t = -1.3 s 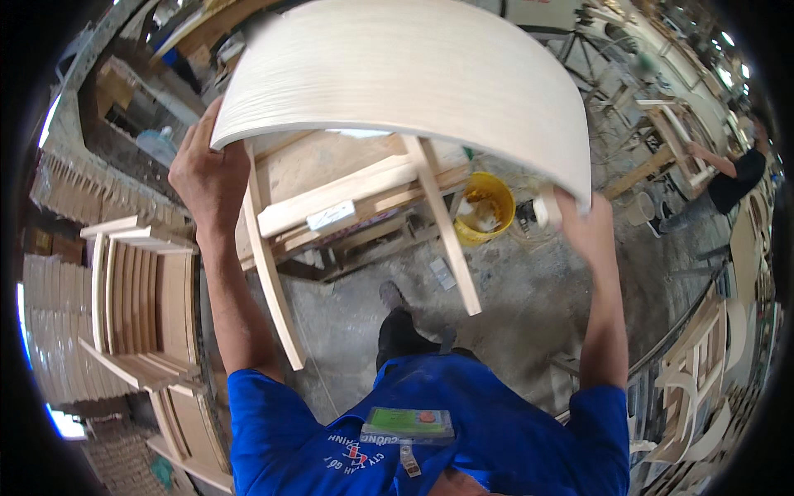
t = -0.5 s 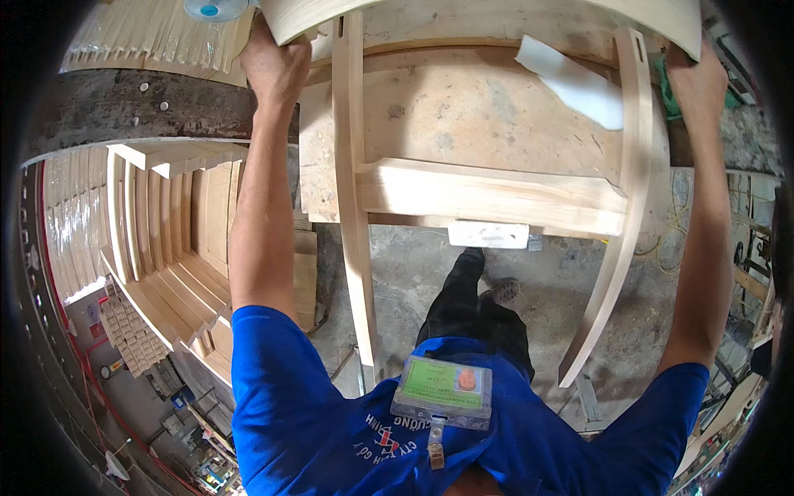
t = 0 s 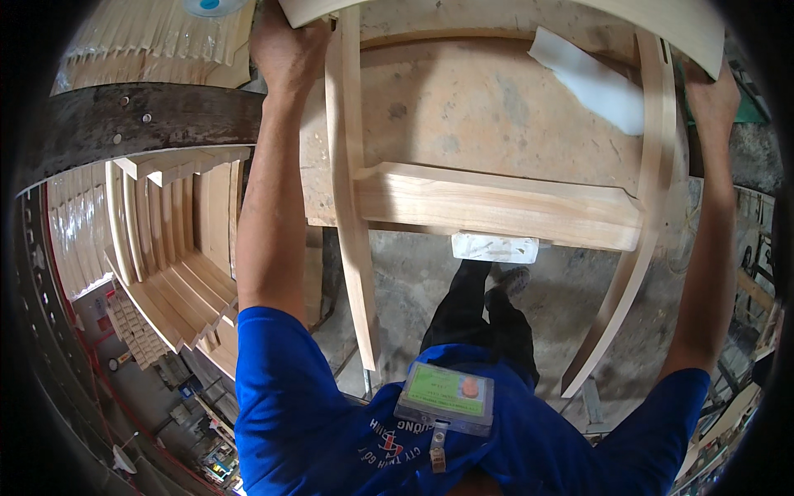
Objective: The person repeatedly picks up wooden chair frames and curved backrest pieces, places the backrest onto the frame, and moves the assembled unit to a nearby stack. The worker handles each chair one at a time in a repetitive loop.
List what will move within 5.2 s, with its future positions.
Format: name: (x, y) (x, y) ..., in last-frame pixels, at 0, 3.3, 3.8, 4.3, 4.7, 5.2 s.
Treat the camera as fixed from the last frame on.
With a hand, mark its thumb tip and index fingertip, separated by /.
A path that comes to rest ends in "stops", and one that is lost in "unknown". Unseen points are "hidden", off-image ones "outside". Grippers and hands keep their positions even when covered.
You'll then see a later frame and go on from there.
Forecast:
curved wooden backrest: (645, 12) hidden outside outside outside outside
wooden chair frame: (496, 208) (481, 200) (484, 202) (500, 202) stops
right hand: (685, 42)/(699, 35) (674, 46)/(674, 57) (672, 59)/(675, 63) unknown

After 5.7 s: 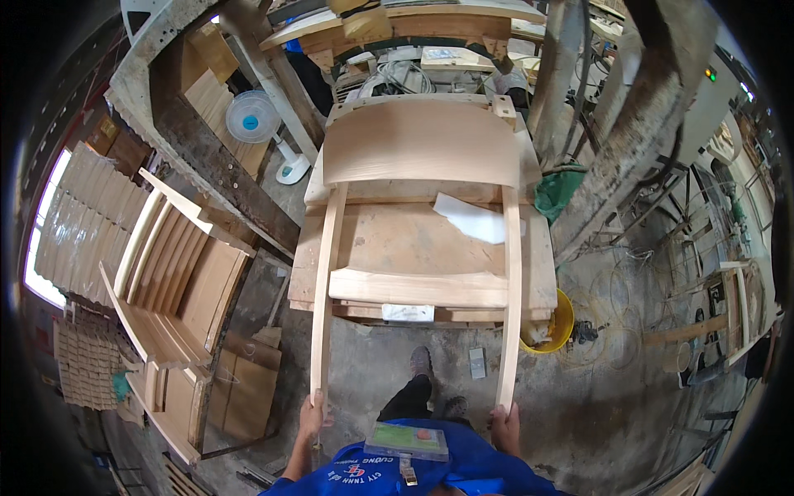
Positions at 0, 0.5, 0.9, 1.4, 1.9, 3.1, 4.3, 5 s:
curved wooden backrest: (422, 141) (466, 97) (450, 94) (429, 91) (409, 88) (412, 98) (412, 80) (407, 88)
wooden chair frame: (419, 288) (463, 220) (526, 239) (521, 237) (419, 216) (414, 173) stops
left hand: (316, 386)/(328, 399) (370, 309)/(372, 320) (504, 281)/(490, 290) (493, 267)/(479, 276) (316, 328)/(326, 343) (317, 266)/(327, 281) stops
right hand: (500, 407)/(499, 404) (518, 323)/(518, 312) (512, 316)/(524, 309) (512, 318)/(524, 312) (517, 334)/(529, 318) (505, 280)/(520, 271) stops

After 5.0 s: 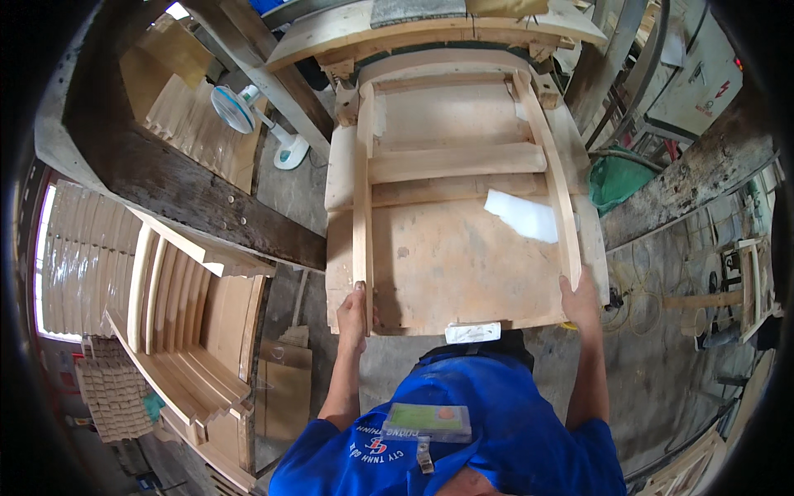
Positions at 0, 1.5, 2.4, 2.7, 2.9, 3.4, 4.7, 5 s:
curved wooden backrest: (443, 62) (413, 65) (442, 68) (463, 64) (474, 62) (464, 58) stops
wooden chair frame: (455, 161) (443, 168) (457, 166) (467, 162) stops
right hand: (565, 279)/(576, 266) (577, 271)/(567, 275) (573, 270)/(562, 284) (571, 273)/(558, 288) stops

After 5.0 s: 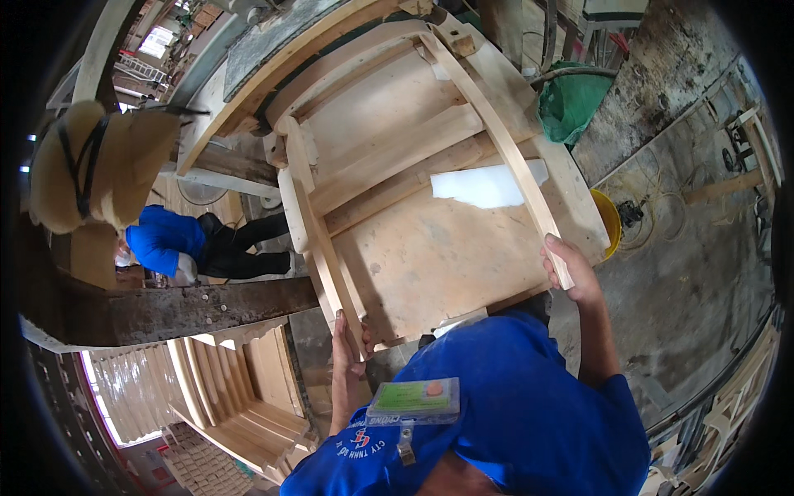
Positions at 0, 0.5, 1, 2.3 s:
wooden chair frame: (397, 157) (391, 159) (392, 172) (412, 212)
left hand: (337, 312)/(362, 327) (341, 307)/(367, 319) (330, 321)/(356, 332) (348, 213)/(369, 204)
right hand: (550, 236)/(547, 252) (552, 228)/(546, 245) (552, 253)/(548, 266) (550, 339)/(549, 340)

